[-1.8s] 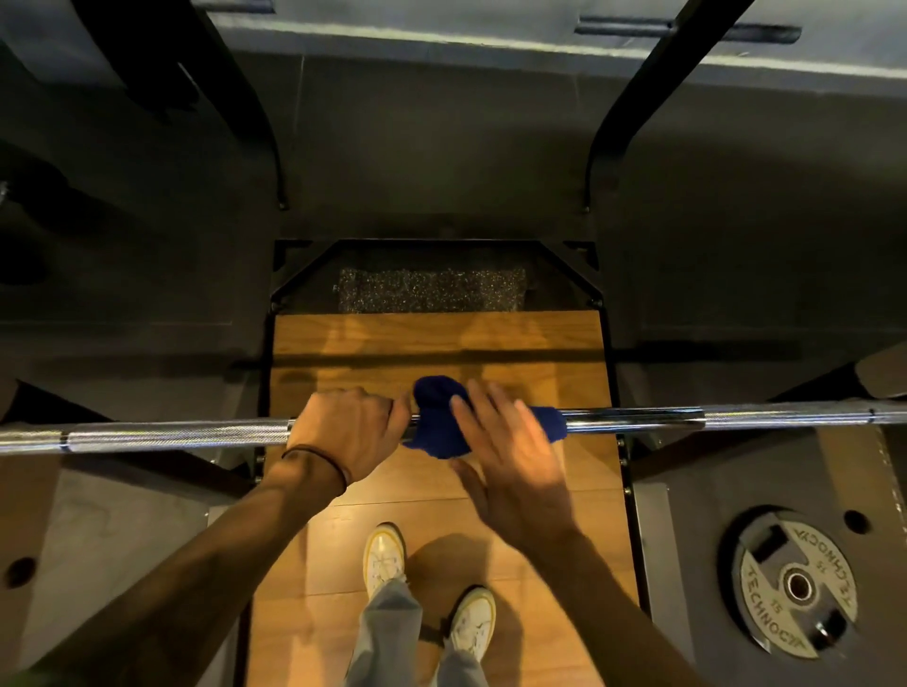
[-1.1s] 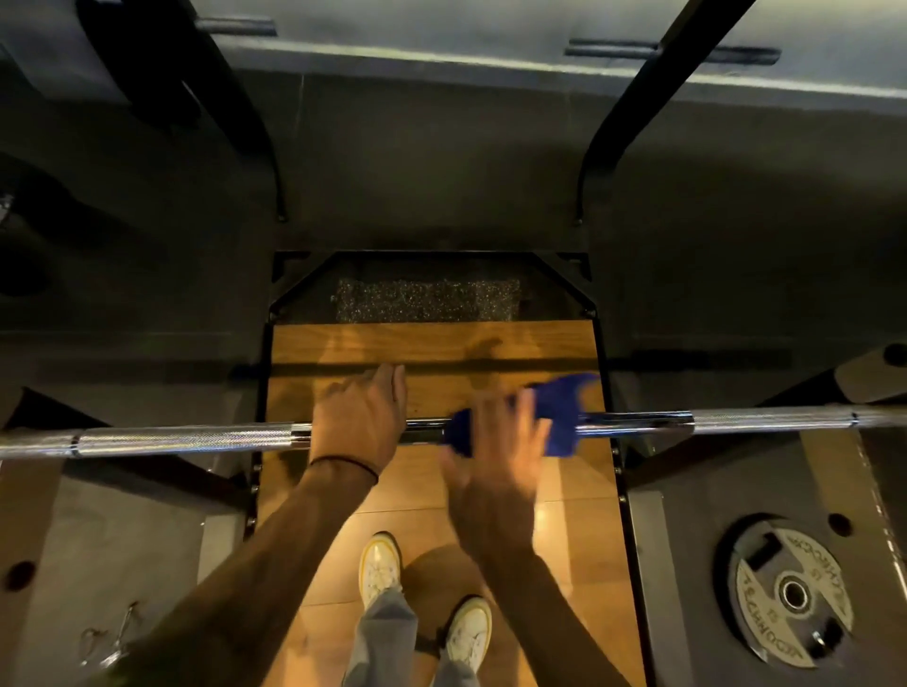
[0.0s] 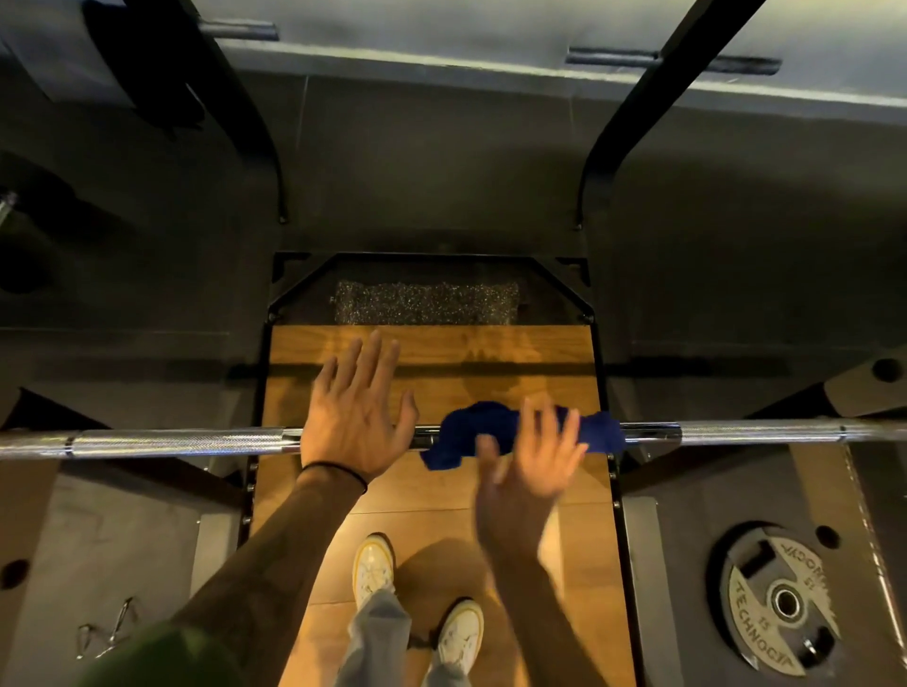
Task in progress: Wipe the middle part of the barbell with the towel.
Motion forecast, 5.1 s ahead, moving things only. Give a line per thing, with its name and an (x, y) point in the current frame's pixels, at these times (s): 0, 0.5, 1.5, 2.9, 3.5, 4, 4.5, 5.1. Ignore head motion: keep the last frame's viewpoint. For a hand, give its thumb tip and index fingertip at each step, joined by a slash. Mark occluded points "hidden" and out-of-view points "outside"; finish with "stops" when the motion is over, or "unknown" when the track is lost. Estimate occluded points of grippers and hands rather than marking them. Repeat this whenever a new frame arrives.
blue towel: (522, 432) (484, 432) (510, 439) (528, 440) (528, 434) (492, 439) (535, 432) (512, 439)
left hand: (408, 391)/(388, 344) (408, 393)/(388, 346) (407, 396)/(394, 356) (429, 439)/(403, 428) (405, 411)/(401, 389) (421, 384)/(401, 348) (415, 394)/(405, 340) (424, 393)/(407, 342)
right hand: (488, 428)/(524, 397) (430, 457)/(458, 406) (527, 431)/(532, 402) (544, 439)/(561, 405) (466, 446)/(499, 403) (456, 477)/(480, 416) (555, 446)/(579, 401) (460, 458)/(493, 405)

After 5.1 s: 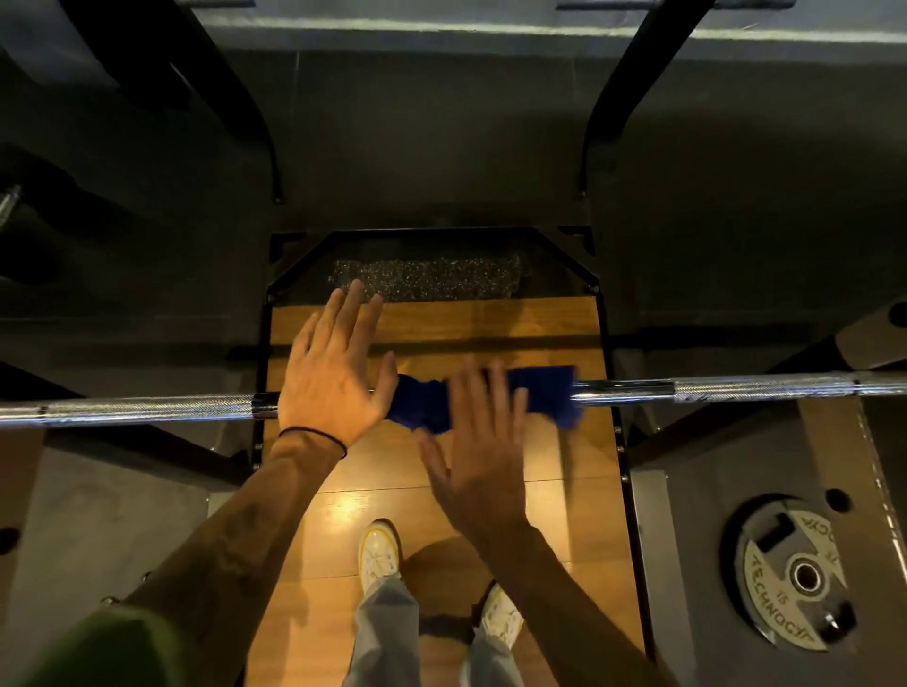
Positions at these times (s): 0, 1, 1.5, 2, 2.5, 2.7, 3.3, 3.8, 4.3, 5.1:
blue towel: (485, 398) (486, 396) (505, 397) (492, 399) (514, 404) (538, 389) (520, 394) (570, 394) (617, 396) (535, 409)
left hand: (391, 353)/(375, 301) (413, 358)/(383, 386) (426, 351)/(418, 336) (434, 336)/(412, 299) (433, 335)/(411, 302) (432, 336)/(410, 303) (417, 333)/(403, 334) (433, 371)/(412, 395) (421, 387)/(416, 410) (490, 368)/(451, 322)
right hand: (429, 418)/(466, 364) (417, 418)/(437, 376) (460, 442)/(470, 389) (458, 430)/(476, 377) (543, 410)/(562, 364) (461, 425)/(496, 373) (543, 426)/(546, 378) (565, 402)/(581, 365) (608, 387)/(616, 355) (524, 454)/(526, 398)

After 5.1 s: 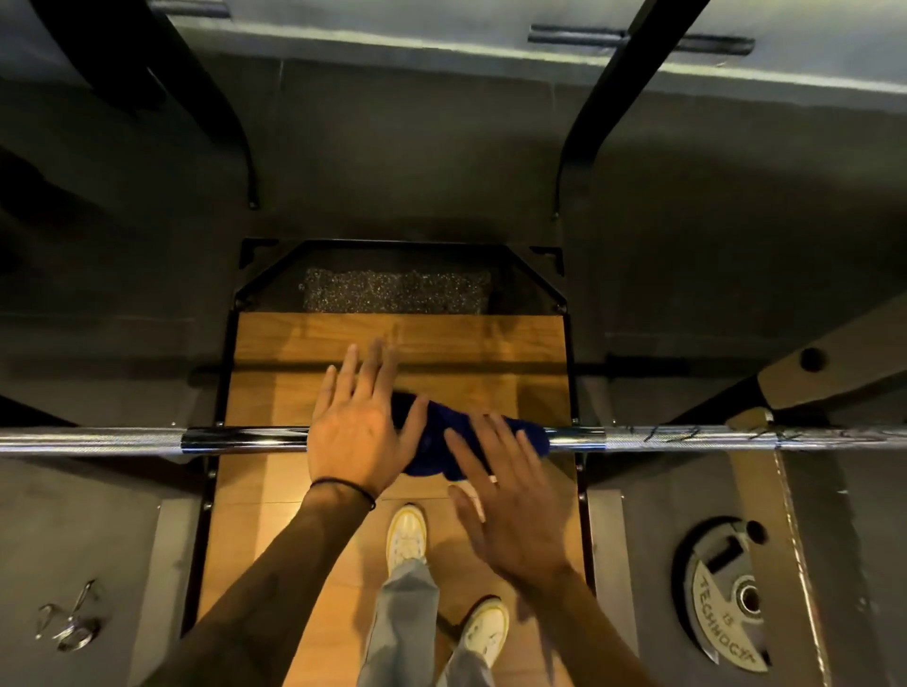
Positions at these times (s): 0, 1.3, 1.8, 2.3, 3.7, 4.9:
blue towel: (465, 436) (545, 428) (542, 426) (521, 421) (586, 422) (573, 415)
steel barbell: (400, 439) (405, 422) (404, 424) (397, 424) (399, 424) (409, 421)
left hand: (420, 395)/(389, 347) (420, 362)/(388, 317) (422, 361)/(390, 319) (414, 363)/(401, 358) (451, 376)/(430, 408) (465, 370)/(439, 325)
right hand: (450, 481)/(457, 425) (546, 410)/(564, 387) (538, 405)/(559, 382) (470, 417)/(491, 384) (530, 425)/(548, 390) (518, 428)/(543, 391)

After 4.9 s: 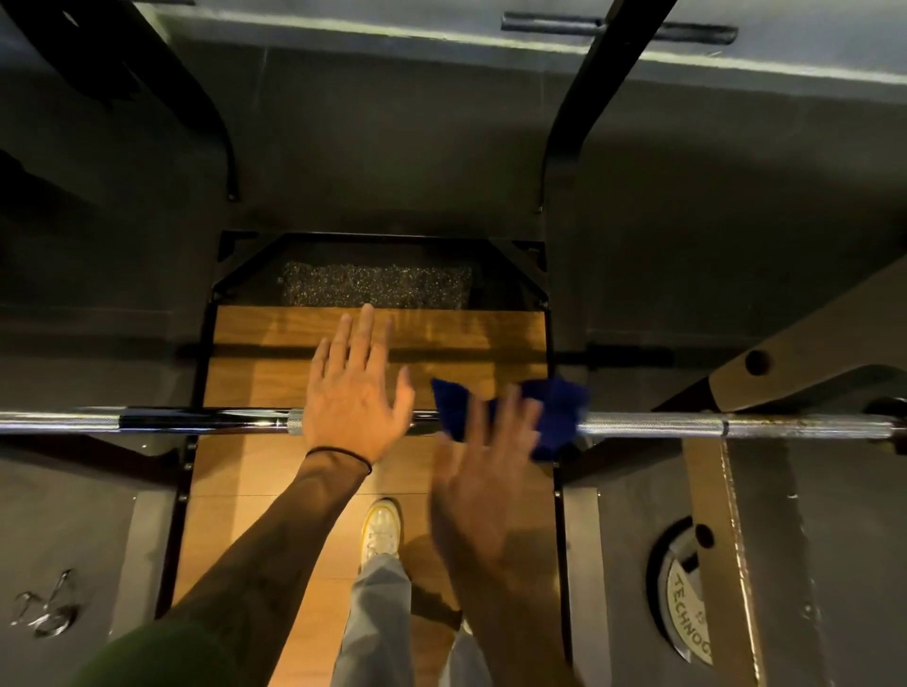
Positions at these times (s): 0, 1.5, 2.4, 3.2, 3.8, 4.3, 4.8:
blue towel: (510, 416) (553, 423) (545, 420) (600, 416) (546, 416) (616, 417) (625, 425)
left hand: (403, 370)/(381, 323) (407, 384)/(386, 415) (431, 367)/(416, 325) (423, 364)/(411, 322) (422, 367)/(410, 326) (424, 369)/(412, 329) (454, 436)/(459, 395)
right hand: (453, 429)/(483, 391) (556, 479)/(562, 413) (553, 451)/(572, 402) (566, 442)/(594, 401) (525, 477)/(531, 405) (570, 442)/(607, 400) (532, 435)/(571, 395)

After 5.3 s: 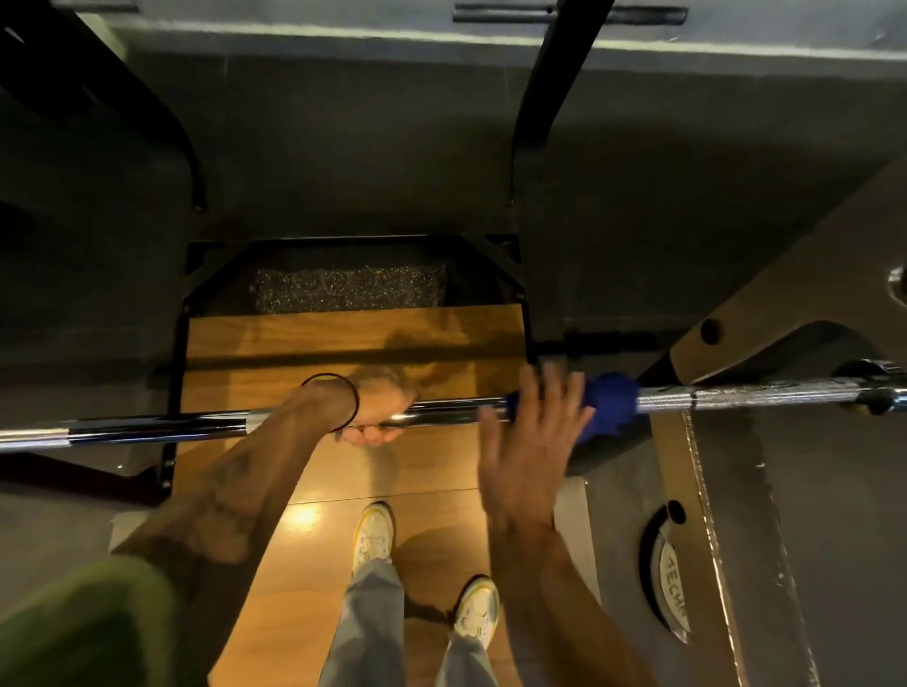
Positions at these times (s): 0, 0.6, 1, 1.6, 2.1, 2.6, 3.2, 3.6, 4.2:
blue towel: (574, 405) (550, 404) (543, 404) (566, 404) (572, 401) (589, 403) (534, 402) (550, 397) (532, 406)
left hand: (416, 397)/(397, 429) (453, 364)/(437, 323) (454, 356)/(433, 310) (451, 353)/(428, 309) (451, 351)/(430, 309) (452, 353)/(431, 310) (461, 370)/(442, 333) (477, 420)/(458, 389) (485, 434)/(441, 419)
right hand: (494, 400)/(530, 366) (538, 444)/(554, 389) (544, 449)/(564, 392) (486, 450)/(523, 403) (553, 395)/(562, 364) (553, 396)/(579, 371) (513, 441)/(520, 388) (495, 428)/(513, 384) (524, 439)/(535, 385)

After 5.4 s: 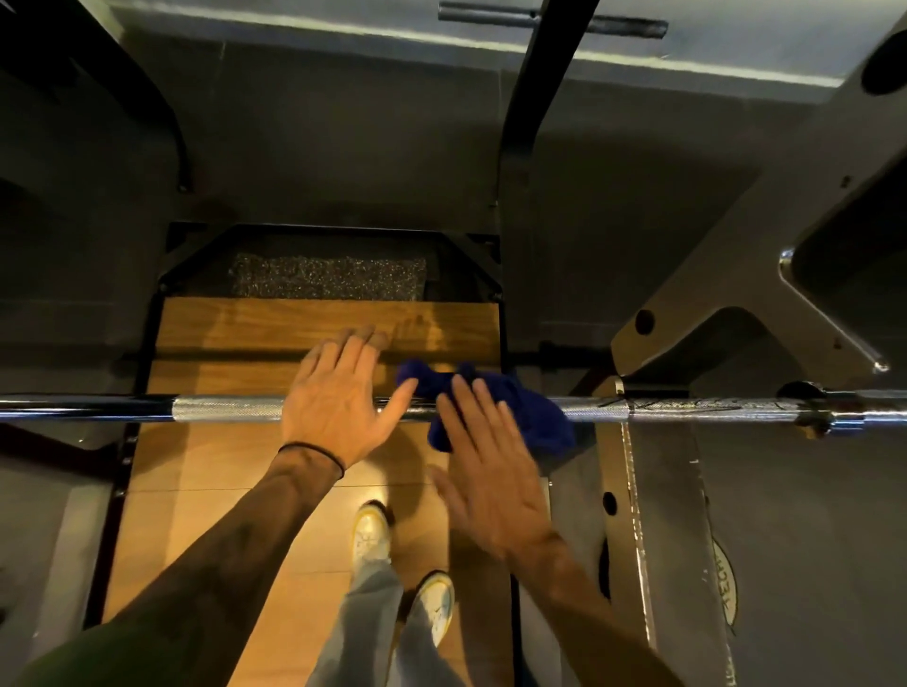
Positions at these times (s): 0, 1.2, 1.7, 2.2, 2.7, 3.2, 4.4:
blue towel: (489, 411) (553, 393) (574, 394) (541, 394) (525, 386) (527, 386) (569, 388)
steel barbell: (237, 409) hidden (238, 377) stops
right hand: (433, 453)/(452, 390) (522, 384)/(560, 354) (556, 375)/(572, 355) (467, 417)/(510, 366) (524, 424)/(552, 369) (504, 426)/(533, 374) (557, 421)/(606, 386)

